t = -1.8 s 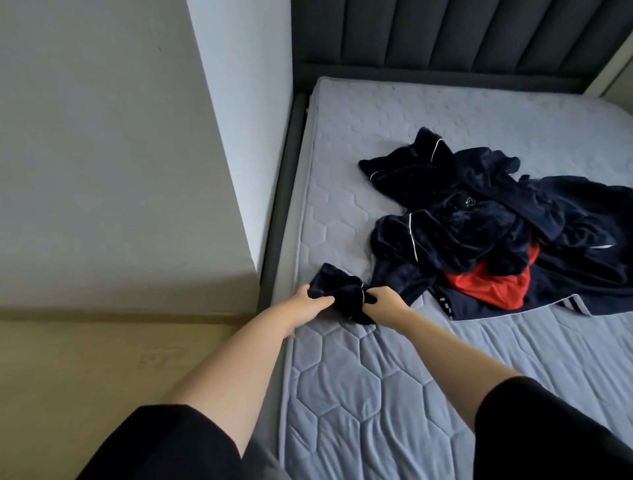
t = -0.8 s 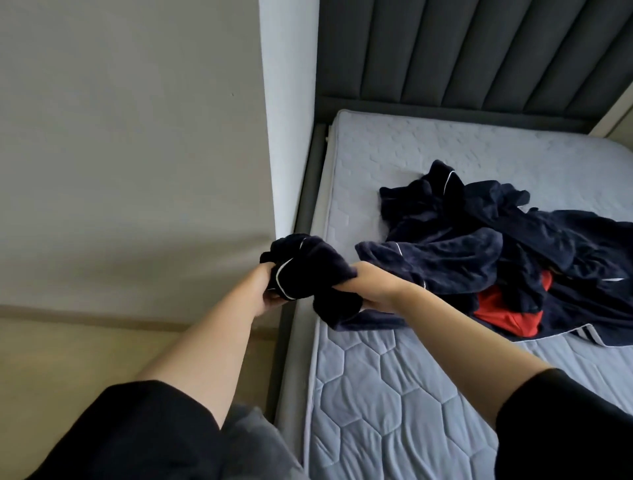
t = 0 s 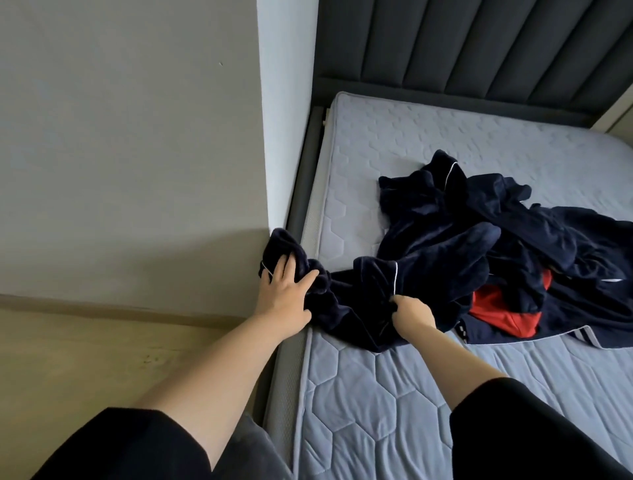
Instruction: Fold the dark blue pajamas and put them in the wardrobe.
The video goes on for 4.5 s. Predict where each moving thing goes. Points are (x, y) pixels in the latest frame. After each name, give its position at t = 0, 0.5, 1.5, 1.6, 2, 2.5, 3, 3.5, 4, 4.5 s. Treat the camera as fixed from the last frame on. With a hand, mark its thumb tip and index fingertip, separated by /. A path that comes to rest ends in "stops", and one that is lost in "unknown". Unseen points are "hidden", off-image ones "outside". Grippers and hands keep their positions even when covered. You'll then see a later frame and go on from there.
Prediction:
dark blue velour pajama top: (430, 257) (427, 266) (427, 277) (427, 277) (416, 272) (405, 275) (279, 339) outside hidden outside
left hand: (307, 305)/(315, 264) (318, 330)/(332, 298) (322, 322)/(313, 308) (325, 330)/(318, 310) (317, 282)/(326, 270) (296, 258)/(303, 249) (194, 237)/(192, 217) outside unknown
right hand: (401, 311)/(390, 298) (364, 352)/(353, 352) (402, 346)/(392, 318) (398, 330)/(387, 319) (342, 300)/(345, 282) (363, 255)/(352, 258) (218, 158)/(164, 121) unknown

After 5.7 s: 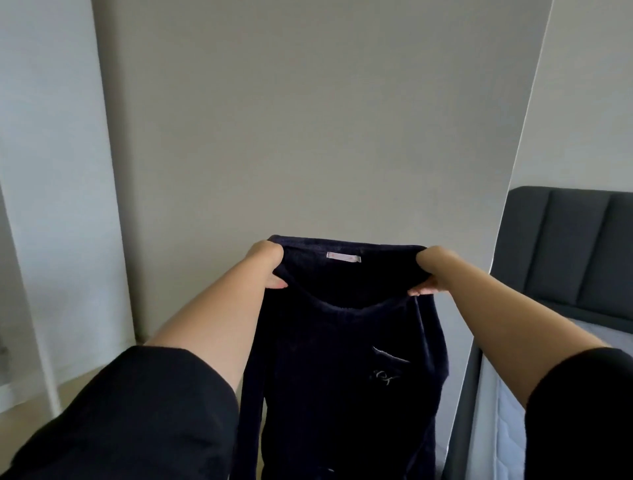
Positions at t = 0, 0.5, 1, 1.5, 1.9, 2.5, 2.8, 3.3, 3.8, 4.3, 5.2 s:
dark blue velour pajama top: (341, 376) (350, 364) (501, 345) outside outside outside outside outside outside outside outside
right hand: (410, 256)/(412, 268) (422, 283)/(431, 280) outside outside outside outside outside outside outside outside outside

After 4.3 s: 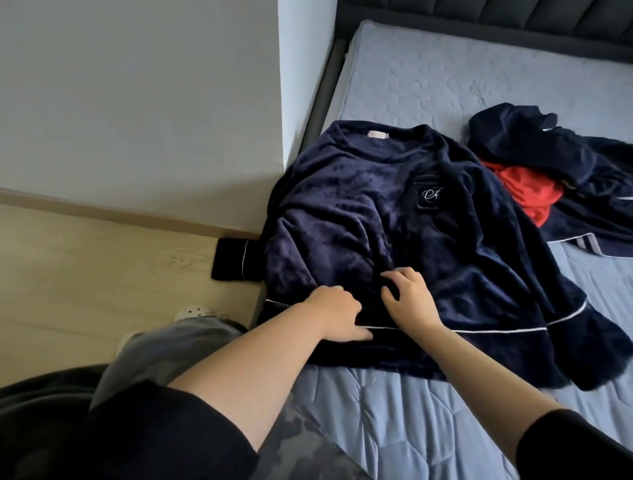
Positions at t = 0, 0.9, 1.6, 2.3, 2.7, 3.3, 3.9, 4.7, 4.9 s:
dark blue velour pajama top: (391, 247) (393, 230) (387, 238) (378, 252) (384, 249) (393, 246) (397, 245) (390, 245) (391, 246)
left hand: (372, 330)/(353, 310) (287, 275)/(290, 274) (260, 315)/(265, 297) (269, 296)/(266, 279) (380, 363)/(373, 322) (419, 285)/(410, 289) (468, 325)/(472, 299) (432, 303)/(430, 273) (456, 335)/(465, 301)
right hand: (384, 287)/(384, 272) (413, 274)/(403, 275) (366, 329)/(367, 313) (323, 362)/(324, 332) (449, 362)/(436, 318) (501, 272)/(469, 293) outside (517, 292)/(504, 309) (525, 302)/(524, 327)

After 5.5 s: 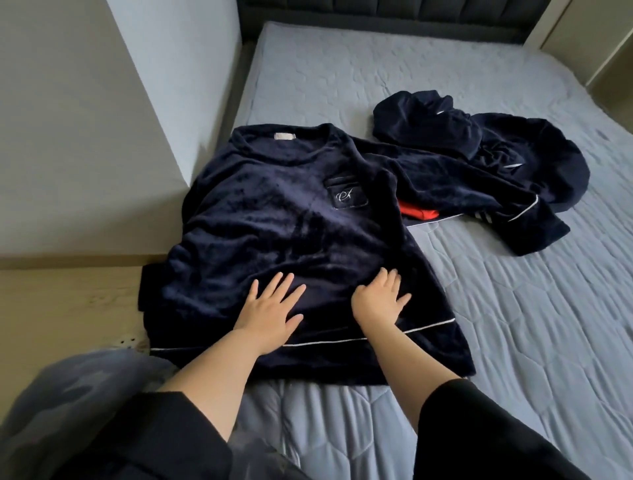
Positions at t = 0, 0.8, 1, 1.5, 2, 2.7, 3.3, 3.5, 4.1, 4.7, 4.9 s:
dark blue velour pajama top: (302, 252) (285, 255) (286, 253) (291, 242) (279, 238) (269, 242) (293, 260) (288, 262) (302, 259) stops
left hand: (300, 313)/(302, 280) (158, 295)/(163, 318) (161, 292)/(155, 298) (175, 213)/(203, 219) (129, 216)/(142, 209) (112, 196)/(99, 199) (213, 263)/(224, 235) (230, 251)/(245, 240) (268, 276)/(268, 270) (285, 294)/(296, 292) (285, 291)/(291, 292)
right hand: (367, 286)/(383, 264) (218, 237)/(232, 212) (219, 221)/(235, 199) (230, 236)/(242, 211) (229, 236)/(241, 211) (226, 232)/(240, 210) (346, 207)/(329, 215) (339, 229)/(334, 224) (367, 274)/(363, 273) (344, 289)/(355, 256) (344, 289)/(360, 266)

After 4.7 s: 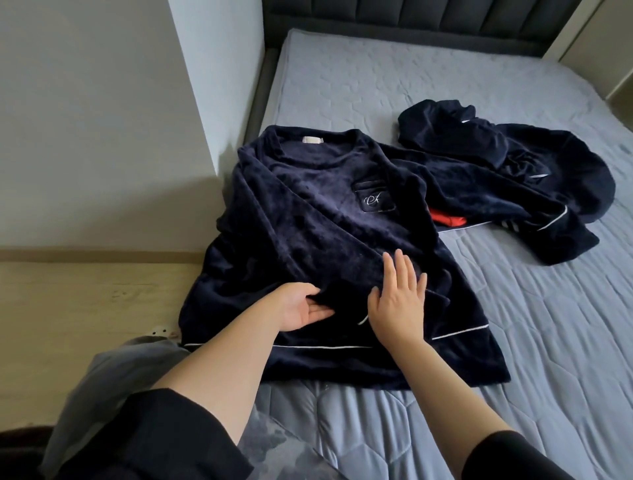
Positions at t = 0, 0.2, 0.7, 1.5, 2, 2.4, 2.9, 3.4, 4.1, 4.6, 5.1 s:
dark blue velour pajama top: (334, 257) (335, 258) (334, 262) (333, 257) (328, 254) (316, 250) (313, 247) (321, 255) (328, 259) stops
left hand: (318, 294)/(328, 292) (318, 291)/(322, 292) (292, 273)/(294, 270) (224, 248)/(221, 248) (265, 231)/(256, 206) (266, 229)/(251, 205) (266, 230)/(250, 207) (316, 255)/(313, 228) (341, 296)/(343, 266) (290, 294)/(289, 263) (292, 267)/(284, 242)
right hand: (377, 290)/(388, 258) (375, 291)/(391, 268) (407, 278)/(413, 271) (317, 251)/(334, 229) (317, 244)/(328, 228) (265, 166)/(272, 175) (299, 168)/(300, 182) (352, 216)/(354, 231) (389, 286)/(398, 267) (334, 276)/(344, 253) (331, 268)/(337, 252)

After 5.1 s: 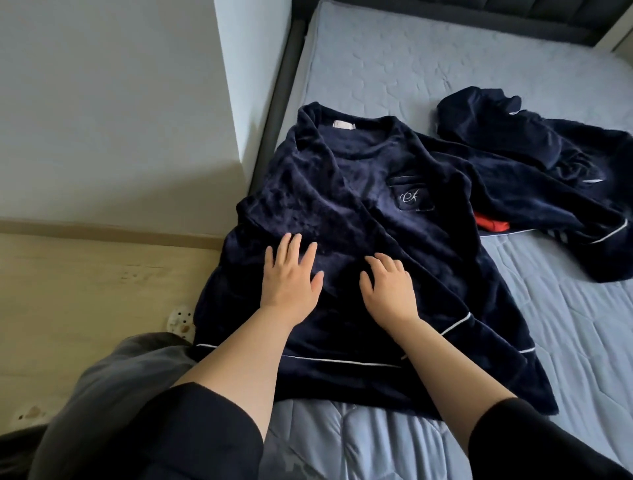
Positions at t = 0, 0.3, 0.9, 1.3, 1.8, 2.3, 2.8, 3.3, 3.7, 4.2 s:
dark blue velour pajama top: (361, 262) (361, 262) (351, 263) (357, 258) (358, 263) (349, 264) (346, 259) (358, 265) (354, 267) (354, 268)
left hand: (320, 268)/(312, 238) (360, 258)/(356, 225) (374, 249)/(370, 218) (365, 227)/(369, 218) (294, 204)/(298, 209) (287, 211)/(294, 207) (250, 230)/(259, 227) (228, 227)/(236, 229) (256, 302)/(259, 268) (252, 293)/(257, 279)
right hand: (363, 271)/(369, 253) (415, 234)/(430, 221) (499, 189)/(480, 200) (509, 164)/(516, 158) (410, 245)/(393, 234) (381, 246)/(384, 247) (331, 204)/(330, 192) (355, 287)/(343, 293) (340, 274)/(341, 272) (338, 278)/(332, 283)

